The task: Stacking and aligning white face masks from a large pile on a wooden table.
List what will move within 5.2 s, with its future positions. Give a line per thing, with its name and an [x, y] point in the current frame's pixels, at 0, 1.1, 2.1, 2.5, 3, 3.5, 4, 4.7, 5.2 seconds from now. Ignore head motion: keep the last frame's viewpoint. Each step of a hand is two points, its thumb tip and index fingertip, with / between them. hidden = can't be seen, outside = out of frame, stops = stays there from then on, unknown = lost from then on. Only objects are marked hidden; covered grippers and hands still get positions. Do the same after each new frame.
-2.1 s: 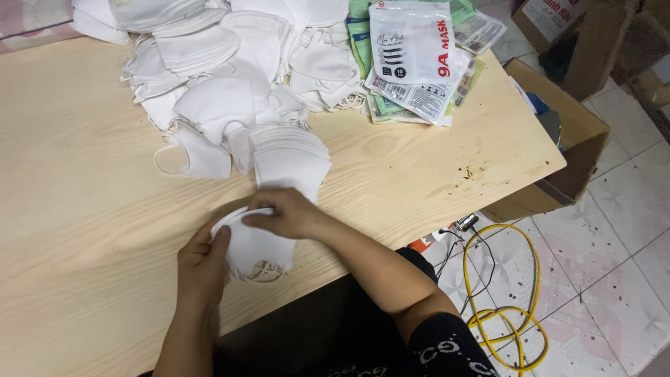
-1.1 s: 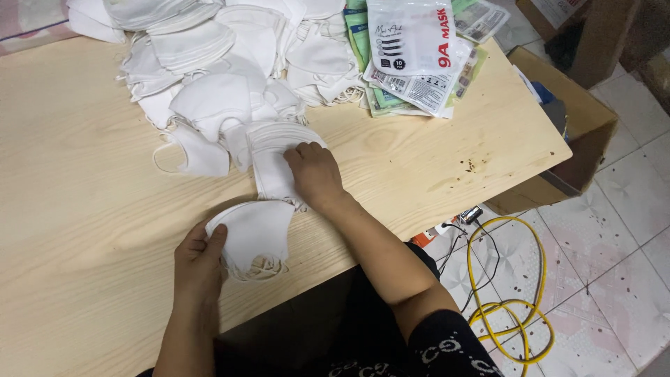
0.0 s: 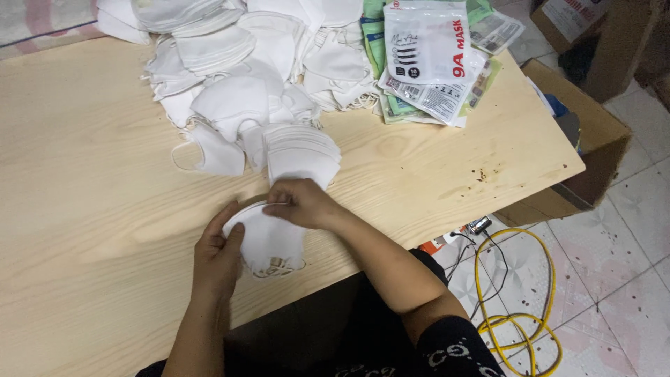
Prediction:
stack of white face masks: [268, 239] [272, 235] [270, 239] [272, 237] [268, 235] [262, 240] [269, 237] [267, 236] [253, 246]
white face mask: [300, 168] [296, 174] [273, 233] hidden hidden hidden hidden hidden hidden
white face mask: hidden hidden [293, 164] [296, 174] [315, 188] [262, 233] hidden hidden hidden
white face mask: hidden hidden hidden hidden hidden [294, 167] [294, 167] [293, 171] [280, 209]
left hand: [237, 223]/[233, 206] [247, 228]/[254, 217] [247, 220]/[255, 222] [247, 220]/[256, 219] [238, 219]/[250, 216] [212, 211]/[249, 213] [242, 218]/[258, 221] [239, 217]/[255, 218] [230, 212]/[249, 214]
right hand: [266, 210]/[269, 202] [310, 173]/[313, 169] [284, 202]/[279, 190] [306, 179]/[313, 154] [318, 169]/[322, 153] [273, 223]/[277, 217] [307, 171]/[315, 145] [313, 156]/[318, 149] [301, 175]/[304, 167]

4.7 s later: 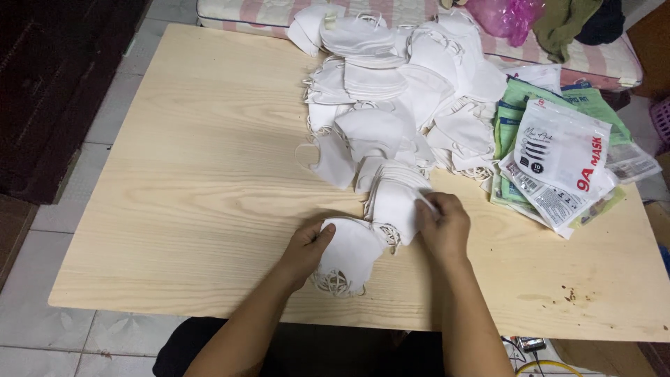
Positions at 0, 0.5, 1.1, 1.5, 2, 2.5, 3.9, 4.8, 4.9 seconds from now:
white face mask: [399, 207] [377, 235] [353, 240] [365, 242] [354, 247] hidden hidden hidden hidden
white face mask: hidden hidden hidden hidden [397, 198] [398, 201] [373, 219] [354, 240] hidden
left hand: [334, 225]/[343, 231] [332, 217]/[342, 226] [324, 212]/[342, 227] [323, 214]/[340, 228] [338, 229]/[342, 228] [335, 231]/[348, 220] [321, 214]/[335, 219] [332, 226]/[334, 220] [332, 222]/[335, 217]
right hand: [418, 201]/[425, 197] [403, 214]/[409, 208] [380, 224]/[382, 220] [390, 223]/[392, 217] [404, 208]/[414, 196] [404, 211]/[421, 191] [405, 207]/[397, 203] [405, 211]/[424, 191] [404, 210]/[426, 191]

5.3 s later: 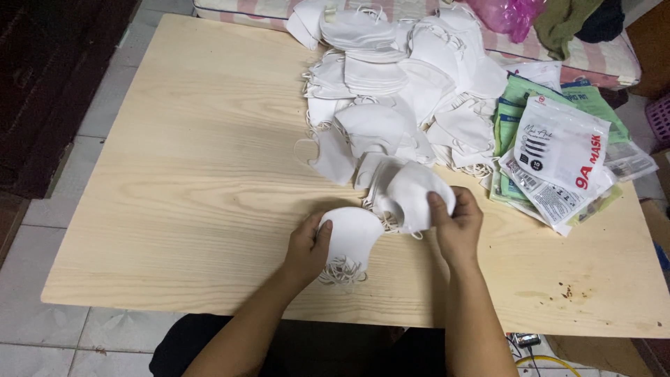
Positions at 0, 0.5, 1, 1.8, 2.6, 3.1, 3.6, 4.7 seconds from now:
white face mask: [419, 196] [354, 234] hidden hidden hidden hidden hidden hidden
white face mask: hidden [404, 191] [398, 194] [363, 231] [355, 237] hidden hidden hidden
white face mask: hidden hidden hidden [402, 186] [398, 191] [413, 193] [352, 234] hidden
white face mask: hidden hidden hidden hidden hidden hidden [400, 187] [415, 191]
right hand: [435, 196]/[443, 193] [364, 224]/[369, 221] [410, 206]/[426, 187] [375, 228]/[380, 213] [406, 207]/[426, 188] [432, 196]/[437, 193] [364, 226]/[368, 224] [436, 192]/[442, 192]

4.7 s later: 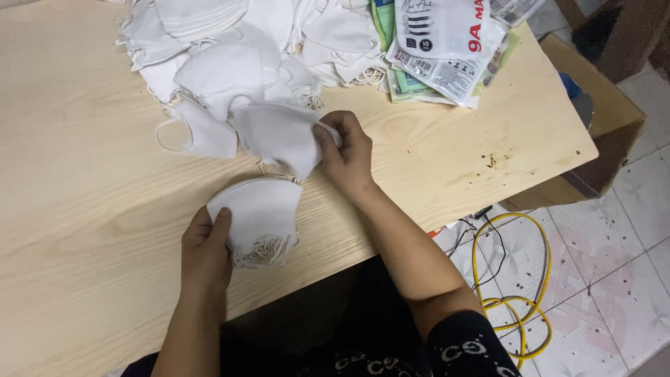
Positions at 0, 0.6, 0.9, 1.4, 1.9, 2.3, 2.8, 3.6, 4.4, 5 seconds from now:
white face mask: [288, 138] [256, 210] [259, 212] hidden hidden hidden hidden hidden hidden hidden
white face mask: hidden [294, 134] [294, 134] [286, 135] [297, 139] [271, 202] [265, 209] [264, 211] hidden hidden
white face mask: hidden hidden hidden hidden hidden [290, 127] [290, 127] [290, 127] [304, 137] [281, 190]
right hand: [319, 126]/[324, 123] [272, 187]/[275, 181] [275, 186]/[277, 179] [306, 151]/[316, 111] [329, 121]/[334, 115] [288, 169]/[289, 164] [281, 178]/[282, 172] [281, 178]/[282, 172] [336, 117]/[342, 112] [290, 165]/[295, 160]

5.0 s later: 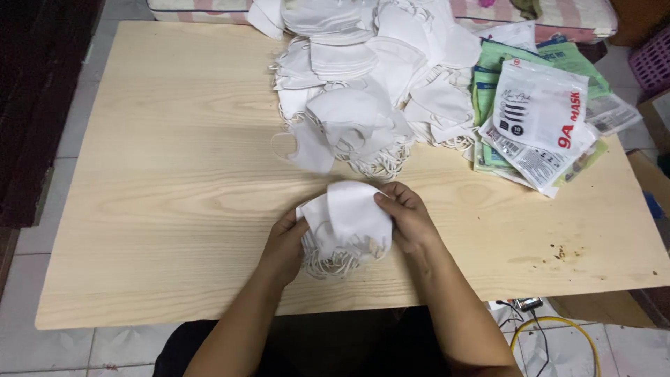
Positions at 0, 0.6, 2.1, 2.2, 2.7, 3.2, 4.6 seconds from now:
stack of white face masks: [327, 236] [345, 230] [333, 234] [329, 236] [385, 174] [379, 174] [379, 174]
small stack of white face masks: hidden hidden [264, 180] [269, 182] [332, 231] [336, 230] [325, 230]
white face mask: hidden hidden hidden hidden hidden [382, 169] [365, 224]
left hand: [318, 211]/[320, 205] [301, 205]/[302, 194] [238, 194]/[235, 191] [242, 192]/[239, 193] [303, 219]/[306, 217] [311, 217]/[316, 205] [302, 207]/[312, 200]
right hand: [375, 196]/[379, 193] [375, 201]/[379, 195] [330, 240]/[343, 188] [328, 243]/[336, 197] [384, 181]/[411, 142] [391, 183]/[393, 168] [368, 209]/[364, 197]

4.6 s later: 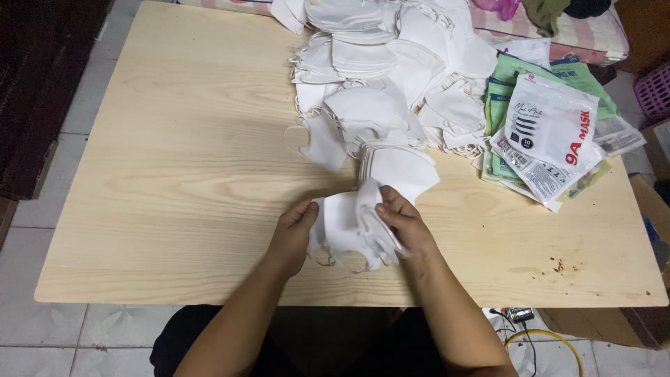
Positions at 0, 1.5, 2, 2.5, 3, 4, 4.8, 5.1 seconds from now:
white face mask: [375, 222] [349, 224] hidden hidden hidden hidden hidden hidden
white face mask: hidden hidden [397, 174] [399, 177] [352, 221] hidden hidden hidden
white face mask: hidden hidden hidden hidden hidden [396, 179] [351, 219] [346, 221]
left hand: [314, 200]/[324, 194] [316, 201]/[330, 199] [323, 209]/[332, 207] [318, 205]/[327, 204] [317, 202]/[330, 200] stops
right hand: [379, 207]/[376, 196] [367, 207]/[371, 201] [405, 178]/[420, 165] [430, 178]/[435, 174] [372, 206]/[375, 205] [424, 177]/[425, 176] [373, 203]/[376, 200] [370, 203]/[373, 197]

